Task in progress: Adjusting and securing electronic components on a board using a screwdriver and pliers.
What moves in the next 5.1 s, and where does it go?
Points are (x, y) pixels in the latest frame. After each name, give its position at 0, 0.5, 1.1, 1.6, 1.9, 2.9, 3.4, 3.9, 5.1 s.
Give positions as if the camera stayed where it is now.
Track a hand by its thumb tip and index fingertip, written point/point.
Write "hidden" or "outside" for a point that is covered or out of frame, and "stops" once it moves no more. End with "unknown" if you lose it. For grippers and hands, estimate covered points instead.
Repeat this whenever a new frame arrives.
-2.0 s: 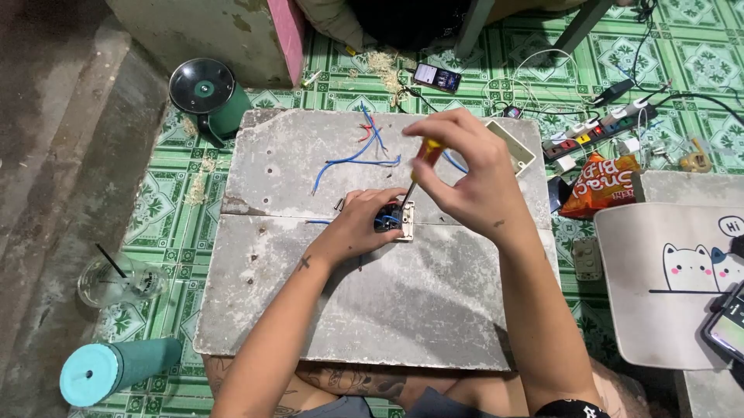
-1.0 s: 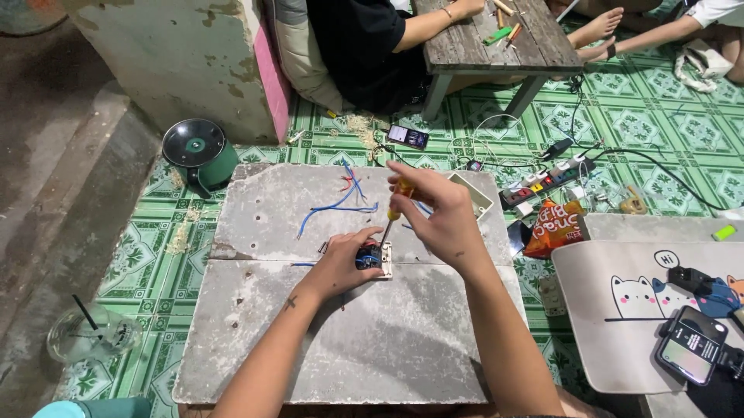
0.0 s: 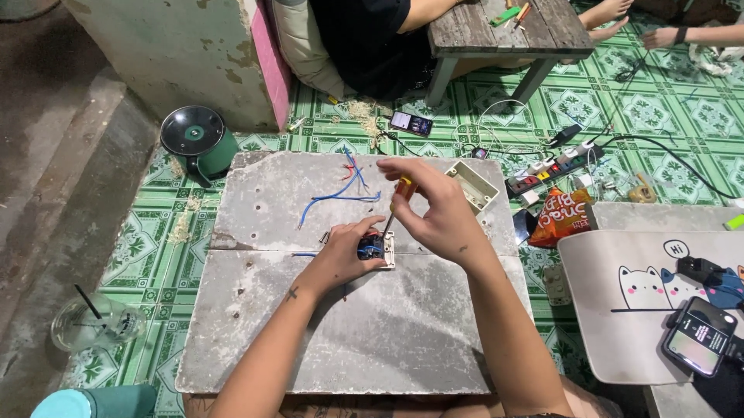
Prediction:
red and yellow screwdriver: (399, 201) (400, 202) (407, 207) (404, 211) (404, 211) (409, 208) (442, 208) (476, 227) (464, 252)
black socket module: hidden hidden hidden hidden hidden hidden (400, 220) (361, 248) (309, 288)
left hand: (382, 268)/(384, 220) (381, 268)/(384, 222) (384, 266)/(378, 237) (387, 263)/(388, 233) (386, 262)/(383, 236) (393, 259)/(387, 220) (408, 235)/(410, 215) (364, 268)/(357, 247) (300, 285)/(315, 277)
right hand: (395, 196)/(379, 161) (399, 196)/(383, 158) (404, 200)/(394, 174) (400, 206)/(387, 183) (401, 202)/(388, 179) (410, 198)/(399, 175) (434, 197)/(431, 177) (492, 233)/(510, 212) (392, 247)/(392, 237)

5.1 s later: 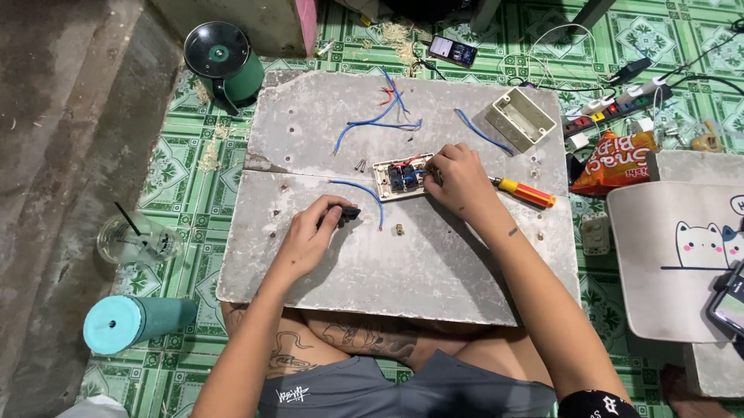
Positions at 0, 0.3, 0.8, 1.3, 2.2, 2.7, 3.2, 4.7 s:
red and yellow screwdriver: (509, 187) (509, 187) (509, 187) (509, 187) (509, 187) (509, 187) (511, 182) (470, 170)
white wired switch plate: (406, 176) (410, 177) (413, 178) (415, 177) (320, 183) (294, 198) stops
black socket module: (345, 214) (350, 219) (352, 225) (355, 224) stops
left hand: (338, 207)/(353, 202) (353, 229)/(352, 201) (360, 239)/(368, 212) (406, 210)/(398, 170) (315, 202)/(306, 170) (329, 287)/(329, 248) (395, 391)/(378, 398) (392, 110)/(384, 117)
right hand: (430, 180)/(430, 170) (441, 175)/(444, 168) (457, 234)/(452, 227) (451, 221)/(450, 215) (405, 234)/(401, 227) (430, 208)/(430, 201) (458, 179)/(455, 173) (462, 180)/(457, 154)

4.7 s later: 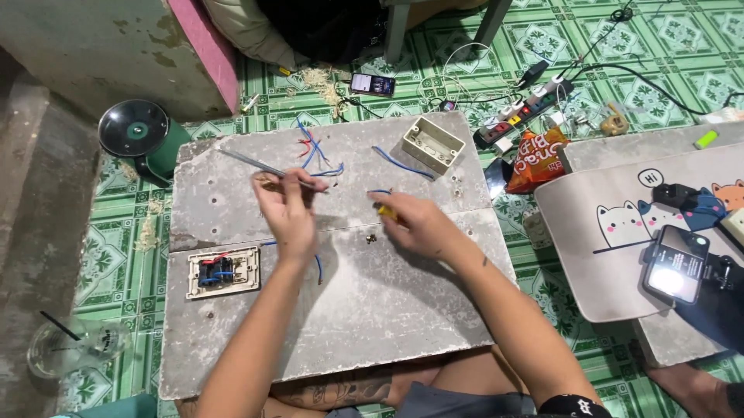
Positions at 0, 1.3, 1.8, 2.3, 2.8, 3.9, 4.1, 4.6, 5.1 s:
red and yellow screwdriver: (385, 211) (405, 203) (395, 212) (399, 202) (454, 164) (461, 169) stops
left hand: (295, 172)/(289, 180) (353, 210)/(346, 207) (358, 215)/(354, 213) (336, 194)/(339, 198) (332, 184)/(335, 167) (346, 196)/(343, 182) stops
right hand: (381, 221)/(370, 198) (401, 210)/(394, 195) (395, 219)/(389, 207) (401, 211)/(403, 194) (474, 158)/(486, 143) (496, 155)/(497, 150) stops

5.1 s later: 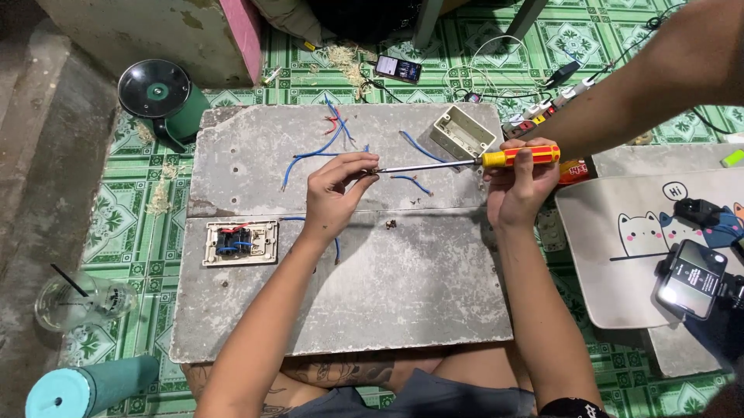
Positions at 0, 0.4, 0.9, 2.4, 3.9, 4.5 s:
red and yellow screwdriver: (493, 159) (492, 159) (493, 159) (483, 208) (445, 230) (444, 231)
small brass terminal: (372, 171) (371, 172) (374, 178) (392, 187) (404, 199) (405, 198)
left hand: (378, 174)/(377, 161) (377, 174)/(377, 160) (380, 176)/(380, 162) (393, 187)/(397, 185) (402, 199)/(406, 197) (403, 201)/(405, 197)
right hand: (532, 147)/(532, 144) (530, 148)/(531, 145) (525, 147)/(528, 142) (470, 164)/(472, 140) (413, 203)/(409, 196) (411, 200)/(411, 196)

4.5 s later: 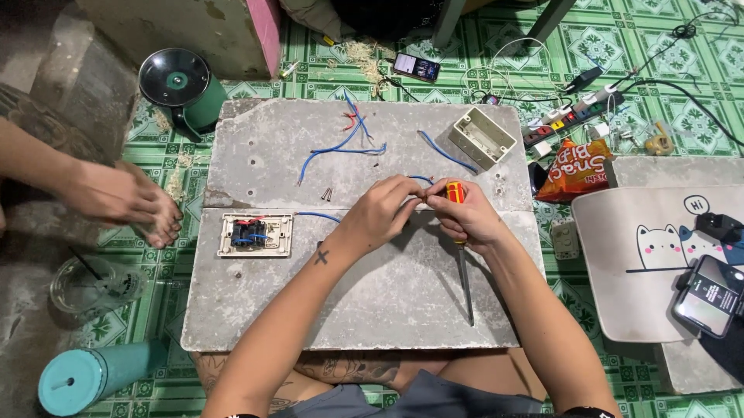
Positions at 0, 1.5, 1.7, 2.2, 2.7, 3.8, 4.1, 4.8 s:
red and yellow screwdriver: (459, 232) (456, 234) (455, 235) (454, 235) (467, 229) (517, 165) (522, 160) (524, 163)
small brass terminal: (422, 197) (417, 199) (418, 199) (415, 198) hidden (403, 202) stops
small brass terminal: (405, 225) (405, 225) (405, 225) (405, 225) (410, 220) (403, 175) (407, 179) (408, 183)
left hand: (420, 201)/(422, 196) (416, 199)/(413, 201) (416, 196)/(409, 204) (410, 191)/(406, 200) (405, 226)/(414, 215) (407, 183)/(409, 162) (412, 186)/(410, 172) (413, 186)/(411, 173)
right hand: (428, 200)/(427, 196) (423, 204)/(425, 199) (421, 205)/(423, 200) (420, 205)/(421, 198) (435, 195)/(433, 178) (574, 153)/(566, 139) (577, 152)/(566, 139) (581, 153)/(574, 140)

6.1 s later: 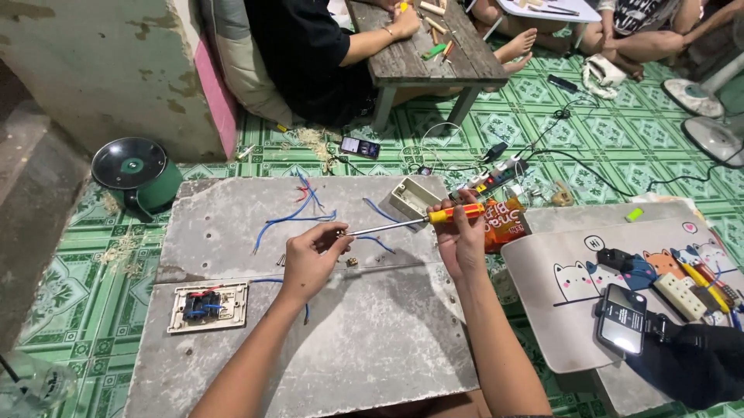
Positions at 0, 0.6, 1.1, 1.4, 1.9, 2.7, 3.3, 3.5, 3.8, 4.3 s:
red and yellow screwdriver: (438, 216) (419, 267) (403, 279) (403, 279) (403, 277) (400, 277) (394, 277) (395, 276) (395, 279) (388, 281)
small brass terminal: (342, 233) (357, 242) (371, 251) (374, 251) (375, 249) (371, 250) (365, 254) (368, 251) (366, 253) (352, 261)
left hand: (349, 239)/(348, 227) (358, 242)/(360, 240) (383, 254)/(374, 253) (381, 259)/(369, 259) (376, 256)/(374, 253) (369, 252)/(367, 246) (359, 241)/(361, 260) (362, 248)/(362, 248) (360, 243)/(361, 256) (342, 258)/(336, 259)
right hand: (456, 207)/(462, 190) (400, 238)/(394, 221) (379, 249)/(376, 251) (379, 254)/(375, 254) (380, 251)/(376, 249) (376, 250)/(372, 245) (369, 255)/(366, 248) (373, 254)/(369, 248) (370, 258)/(367, 252) (362, 262)/(362, 255)

